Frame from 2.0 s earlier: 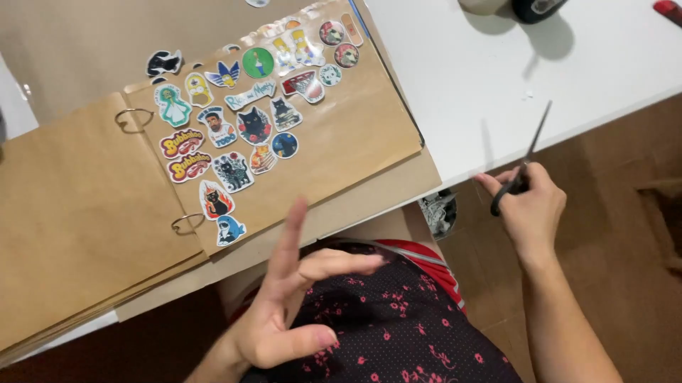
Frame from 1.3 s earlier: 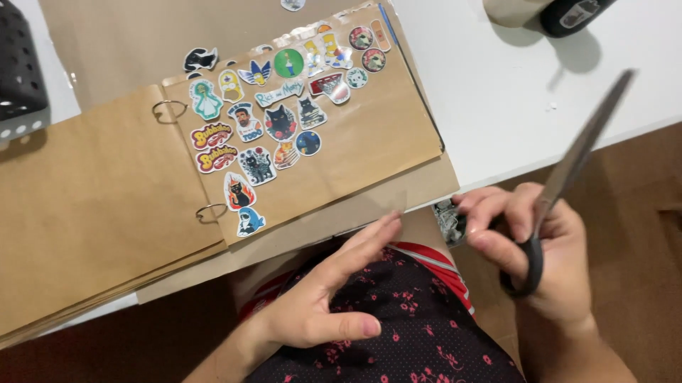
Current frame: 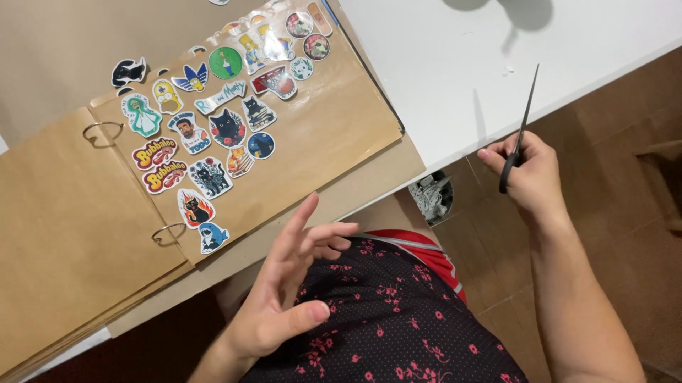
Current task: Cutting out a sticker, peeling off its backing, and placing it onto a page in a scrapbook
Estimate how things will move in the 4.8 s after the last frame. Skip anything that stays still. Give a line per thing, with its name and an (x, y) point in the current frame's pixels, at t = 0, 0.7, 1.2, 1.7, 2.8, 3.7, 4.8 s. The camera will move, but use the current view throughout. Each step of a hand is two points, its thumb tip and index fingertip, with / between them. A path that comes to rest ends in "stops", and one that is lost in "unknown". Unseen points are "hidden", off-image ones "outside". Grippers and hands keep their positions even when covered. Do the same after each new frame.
black-handled scissors: (517, 149) (445, 202) (411, 189) (378, 168) (405, 235) (405, 231) (407, 157)
strip of clear tape: hidden (392, 201) (330, 226) (314, 218) (304, 223) (292, 238) (287, 200)
left hand: (325, 305)/(313, 200) (337, 235)/(309, 176) (302, 243)/(254, 168) (294, 247)/(304, 234) (289, 253)/(294, 172) (277, 255)/(269, 143) (279, 198)/(275, 195)
right hand: (481, 154)/(509, 159) (403, 239)/(413, 210) (350, 224)/(393, 220) (334, 220)/(366, 198) (410, 309)/(423, 268) (419, 305)/(419, 263) (417, 189)/(407, 144)

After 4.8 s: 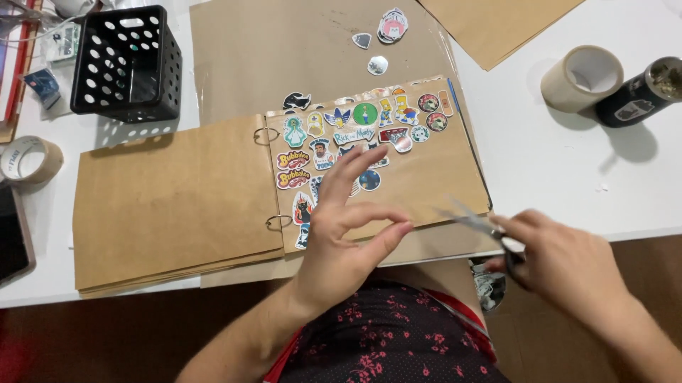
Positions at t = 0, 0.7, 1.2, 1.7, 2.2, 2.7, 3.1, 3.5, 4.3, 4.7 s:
black-handled scissors: (492, 231) (492, 159) stops
strip of clear tape: (416, 224) (385, 234) (382, 240) (379, 230) (384, 240) (378, 242) (376, 243) (379, 262) hidden hidden
left hand: (408, 221)/(409, 218) (378, 235)/(377, 232) (371, 240)/(372, 239) (352, 229)/(353, 223) (360, 245)/(378, 268) (373, 245)/(372, 239) (374, 244)/(371, 246) (378, 262)/(374, 260) (278, 234)/(293, 229) (284, 221)/(292, 216)
right hand: (494, 262)/(496, 220) (417, 233)/(416, 206) (393, 244)/(397, 240) (408, 227)/(410, 231) (391, 242)/(390, 243) (389, 244)/(385, 243) (383, 250)/(383, 241) (392, 259)/(385, 253) (411, 28)/(406, 0) (388, 36)/outside

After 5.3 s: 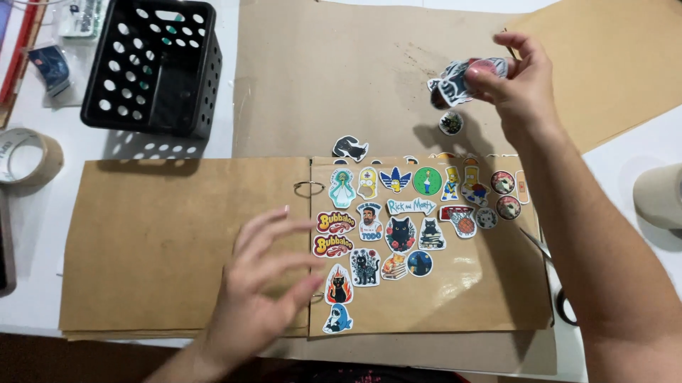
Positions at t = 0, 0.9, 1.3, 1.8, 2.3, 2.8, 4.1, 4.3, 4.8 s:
black cat sticker with red roses: hidden (392, 95) (409, 154) (446, 243) (411, 308) (372, 307) stops
standing black cat sticker with flowers: (452, 87) (392, 111) stops
bunch of stickers with pink top sticker: (482, 74) (430, 89) (462, 91) stops
left hand: (322, 275)/(323, 266) (391, 94)/(387, 90) (404, 141)/(404, 143) (452, 222)/(435, 219) (425, 301)/(404, 302) (344, 311)/(354, 288) (319, 382)/(317, 264) outside/(340, 265) outside/(346, 274)
right hand: (468, 73)/(495, 40) (414, 95)/(429, 58) (413, 174)/(429, 156) (464, 235)/(451, 234) (416, 307)/(416, 306) (387, 311)/(398, 303) (406, 306)/(398, 289) (414, 321)/(391, 289) (396, 340)/(389, 335)

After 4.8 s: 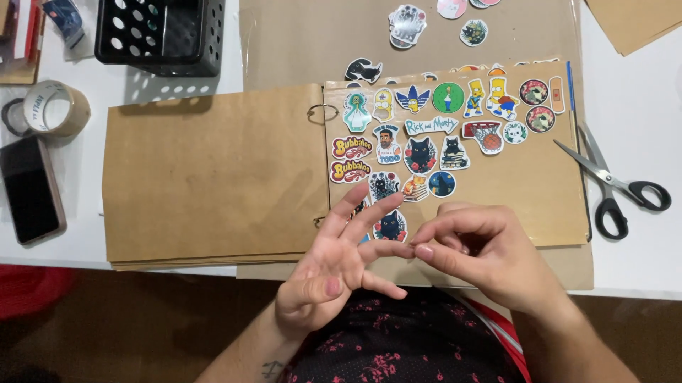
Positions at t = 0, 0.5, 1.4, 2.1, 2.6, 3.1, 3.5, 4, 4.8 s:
standing black cat sticker with flowers: (407, 22) (407, 22) (407, 22) (407, 22) (407, 22) (419, 18) (415, 291) (417, 286) (429, 221)
left hand: (341, 289)/(365, 184) (365, 250)/(357, 232) (423, 262)/(419, 242) (428, 293)/(434, 237) (383, 242)/(400, 242) (371, 245)/(365, 223) (395, 315)/(409, 292) (409, 314)/(415, 295) (430, 276)/(412, 251)
right hand: (419, 248)/(412, 246) (441, 248)/(427, 244) (432, 271)/(424, 264) (455, 290)/(445, 284) (427, 53)/(440, 6) (432, 19)/outside (454, 317)/(454, 297) (439, 302)/(426, 294) (438, 217)/(436, 183)

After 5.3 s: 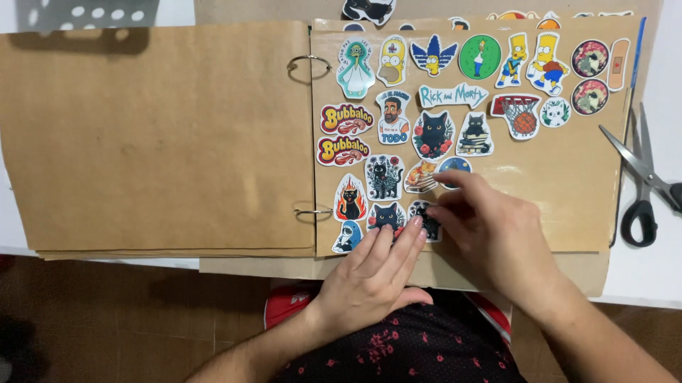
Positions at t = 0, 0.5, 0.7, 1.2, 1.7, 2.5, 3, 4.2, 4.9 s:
black-handled scissors: (647, 173) (647, 173) (647, 173) (647, 173) (647, 173) (647, 173) (647, 173) (544, 376) (516, 361)
strip of clear tape: hidden hidden hidden hidden (618, 312) (564, 359) (561, 315) (575, 325) (552, 340)
left hand: (436, 301)/(425, 232) (441, 297)/(421, 223) (439, 289)/(423, 223) (436, 297)/(432, 254) (438, 306)/(435, 275) outside/(551, 346) (512, 306)/(522, 301) (547, 322)/(548, 321) (553, 344)/(531, 272)
right hand: (433, 215)/(438, 181) (433, 239)/(425, 216) (426, 248)/(424, 209) (588, 311)/(554, 287) (636, 329)/(595, 311) (582, 374)/(583, 382) (665, 223)/outside outside/(504, 359) (465, 376)/(500, 362)

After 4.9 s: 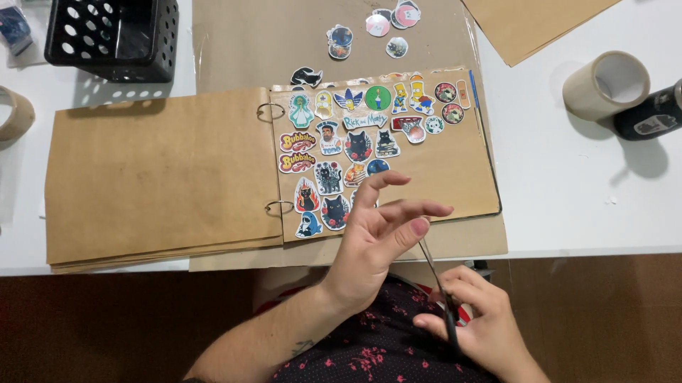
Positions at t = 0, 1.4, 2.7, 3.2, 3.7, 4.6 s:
black-handled scissors: (440, 287) (479, 254) (518, 166) stops
strip of clear tape: (426, 226) (418, 200) (420, 263) (392, 282) (387, 276) (383, 272)
left hand: (424, 224)/(407, 188) (415, 196)/(411, 192) (400, 313)/(404, 312) (374, 289)/(394, 316) (379, 280)/(366, 264) (372, 275)/(380, 206)
right hand: (414, 321)/(439, 307) (493, 258)/(488, 233) (423, 266)/(428, 277) (399, 280)/(402, 293) (402, 285)/(392, 275) (410, 273)/(400, 264)

